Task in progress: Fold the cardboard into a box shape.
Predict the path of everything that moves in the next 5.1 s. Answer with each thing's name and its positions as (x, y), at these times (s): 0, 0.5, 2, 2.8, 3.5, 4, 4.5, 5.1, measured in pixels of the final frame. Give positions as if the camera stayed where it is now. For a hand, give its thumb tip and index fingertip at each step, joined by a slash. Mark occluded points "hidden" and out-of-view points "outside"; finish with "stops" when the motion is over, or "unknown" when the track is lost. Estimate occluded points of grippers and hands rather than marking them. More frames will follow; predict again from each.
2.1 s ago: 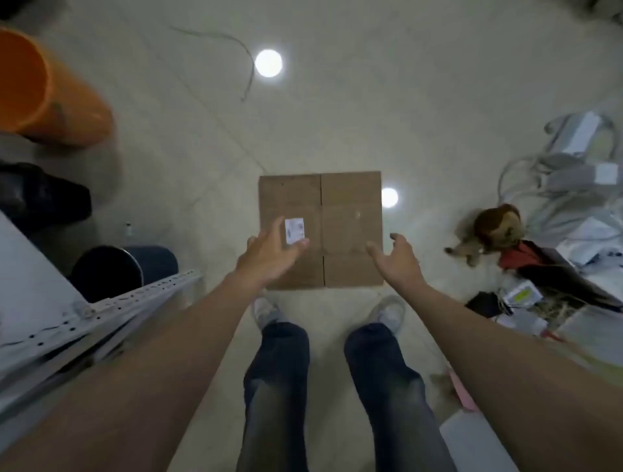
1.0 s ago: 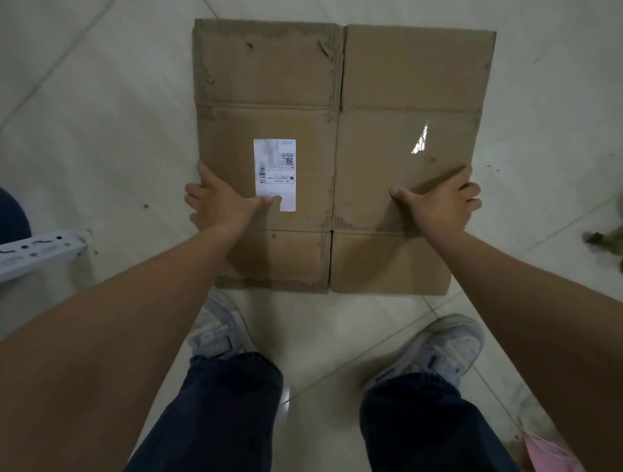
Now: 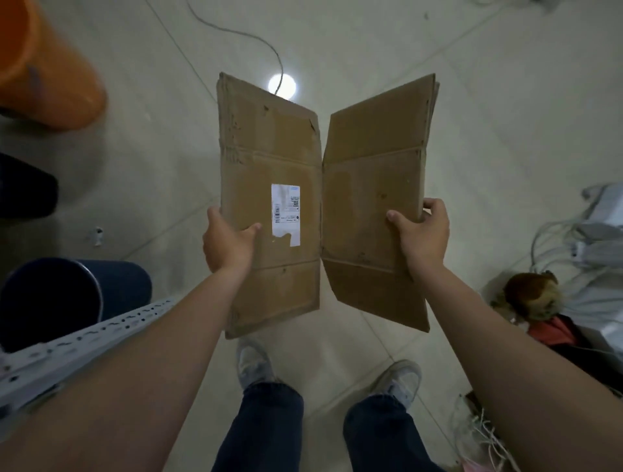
left hand: (260, 221)/(230, 212) outside unknown

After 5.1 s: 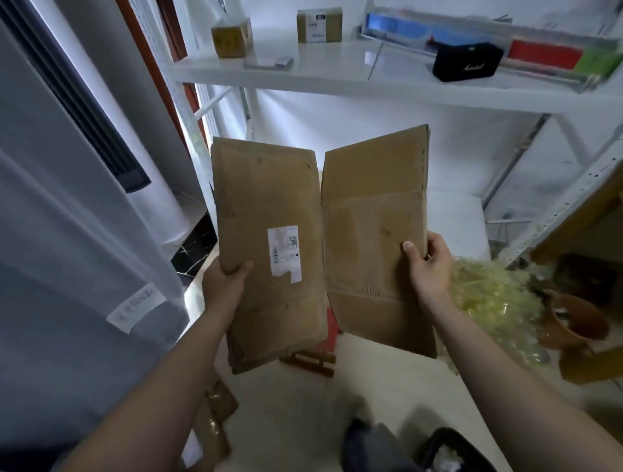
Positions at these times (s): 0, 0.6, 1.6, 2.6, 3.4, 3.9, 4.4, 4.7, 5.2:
brown cardboard box with white label: (323, 248) (340, 184) (331, 198) (328, 214) (326, 215) (336, 212) (333, 204) (325, 184) (331, 175)
left hand: (250, 260)/(239, 251) (296, 187)/(289, 185) (304, 186)/(300, 183) (351, 225)/(352, 213) (337, 237)/(346, 209) (340, 207)/(341, 210) (329, 192)/(325, 193) (322, 163)/(320, 164) (313, 151)/(310, 154)
right hand: (408, 242)/(413, 237) (390, 173)/(396, 174) (364, 187)/(363, 186) (361, 204)/(362, 204) (349, 209)/(347, 205) (348, 220)/(360, 206) (348, 209)/(349, 206) (348, 181)/(349, 178) (362, 160)/(357, 153)

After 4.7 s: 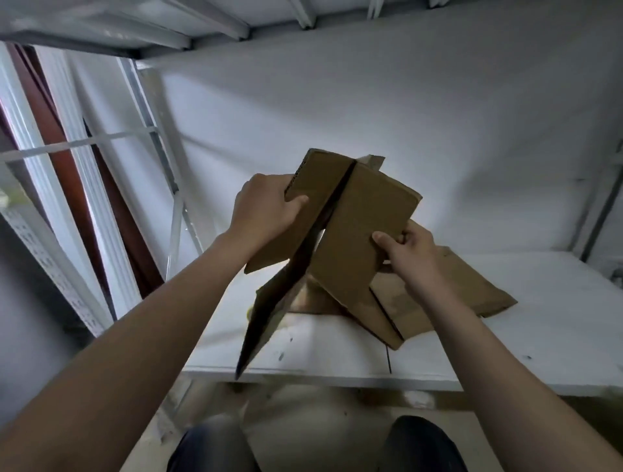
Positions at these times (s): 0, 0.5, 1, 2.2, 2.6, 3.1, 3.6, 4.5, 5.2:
brown cardboard box with white label: (321, 248) (332, 221) (336, 270) (312, 275) (304, 276) (296, 271) (302, 274) (299, 275) (305, 271)
left hand: (304, 196)/(300, 199) (277, 167)/(271, 177) (282, 251)/(280, 258) (285, 291)/(271, 272) (286, 287)/(286, 269) (342, 288)/(298, 251) (311, 271)/(288, 272) (251, 320)/(254, 316) (313, 311)/(311, 282)
right hand: (378, 231)/(380, 222) (406, 169)/(388, 155) (363, 255)/(345, 236) (343, 212)/(337, 208) (329, 211)/(323, 206) (310, 205)/(306, 200) (317, 215)/(313, 209) (328, 296)/(323, 286) (368, 267)/(355, 254)

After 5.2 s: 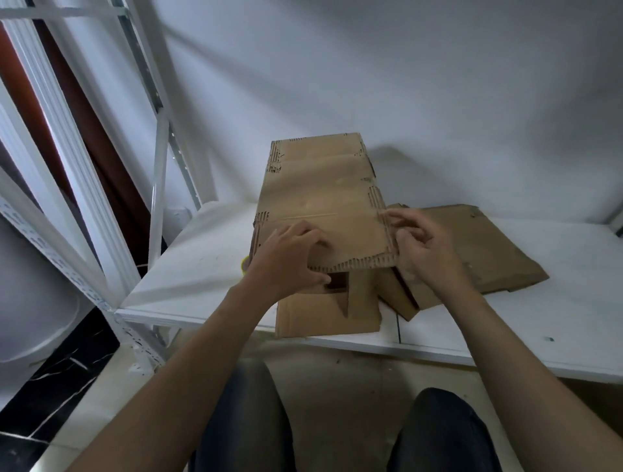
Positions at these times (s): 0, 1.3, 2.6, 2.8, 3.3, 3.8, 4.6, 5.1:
brown cardboard box with white label: (321, 229) (319, 223) (320, 211) (321, 211) (314, 205) (321, 129) (369, 230) (316, 231)
left hand: (328, 279)/(328, 242) (318, 263)/(318, 250) (279, 284)/(271, 276) (279, 267)/(268, 268) (275, 241)/(265, 248) (261, 135)/(250, 138) (318, 166)/(314, 154) (252, 188)/(250, 176)
right hand: (401, 230)/(387, 213) (370, 223)/(363, 196) (364, 243)/(363, 209) (366, 242)/(374, 206) (363, 219)/(371, 207) (387, 130)/(406, 100) (460, 189)/(471, 163) (379, 183)/(388, 161)

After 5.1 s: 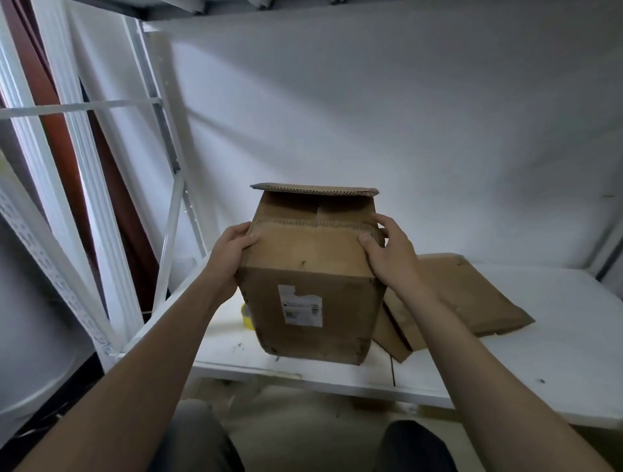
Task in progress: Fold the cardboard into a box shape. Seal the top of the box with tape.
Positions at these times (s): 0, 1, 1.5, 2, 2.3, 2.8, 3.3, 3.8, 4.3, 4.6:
brown cardboard box with white label: (311, 274) (341, 267) (336, 265) (333, 263) (338, 262) (344, 266) (338, 255) stops
yellow tape roll: (247, 316) (247, 316) (247, 316) (255, 307) (258, 240) (347, 200) (343, 191) (340, 184) (336, 177) (337, 173)
left hand: (256, 237)/(255, 227) (286, 223)/(281, 221) (257, 259)/(265, 268) (253, 313)/(257, 313) (256, 235)/(257, 229) (337, 185)/(340, 175) (320, 190)/(328, 182) (334, 174)/(338, 194) (308, 174)/(321, 186) (312, 173)/(320, 189)
right hand: (363, 232)/(370, 214) (382, 218)/(376, 168) (331, 227)/(339, 211) (333, 227)/(341, 211) (334, 230)/(344, 211) (339, 230)/(351, 200) (348, 184)/(338, 180) (347, 172)/(340, 165) (344, 180)/(342, 150) (349, 177)/(346, 146)

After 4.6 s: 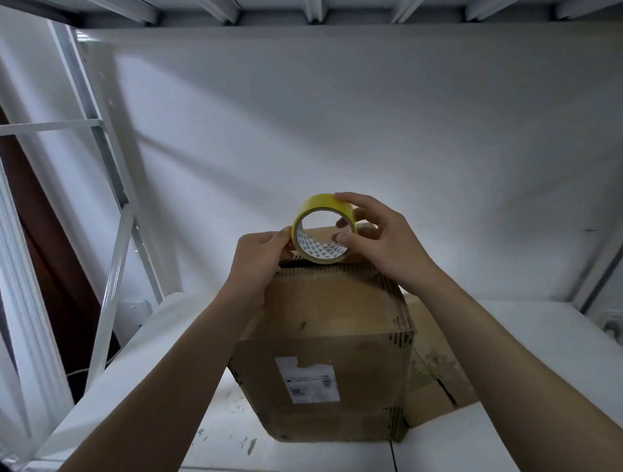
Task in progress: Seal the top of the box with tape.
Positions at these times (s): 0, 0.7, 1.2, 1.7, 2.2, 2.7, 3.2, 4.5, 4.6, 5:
yellow tape roll: (324, 230) (330, 246) (333, 243) (345, 248) (358, 252) (348, 263) (318, 263) (282, 264) stops
left hand: (292, 227)/(302, 246) (293, 236)/(303, 244) (286, 244)/(285, 253) (265, 220)/(268, 226) (278, 245)/(282, 260) (244, 249)/(248, 257) (217, 276)/(219, 285) (220, 294)/(223, 297) (228, 301)/(230, 305) (256, 301)/(260, 312)
right hand: (340, 235)/(336, 197) (344, 252)/(337, 211) (354, 238)/(323, 210) (370, 247)/(342, 211) (366, 242)/(364, 210) (367, 250)/(327, 227) (349, 254)/(300, 232) (310, 257)/(271, 245) stops

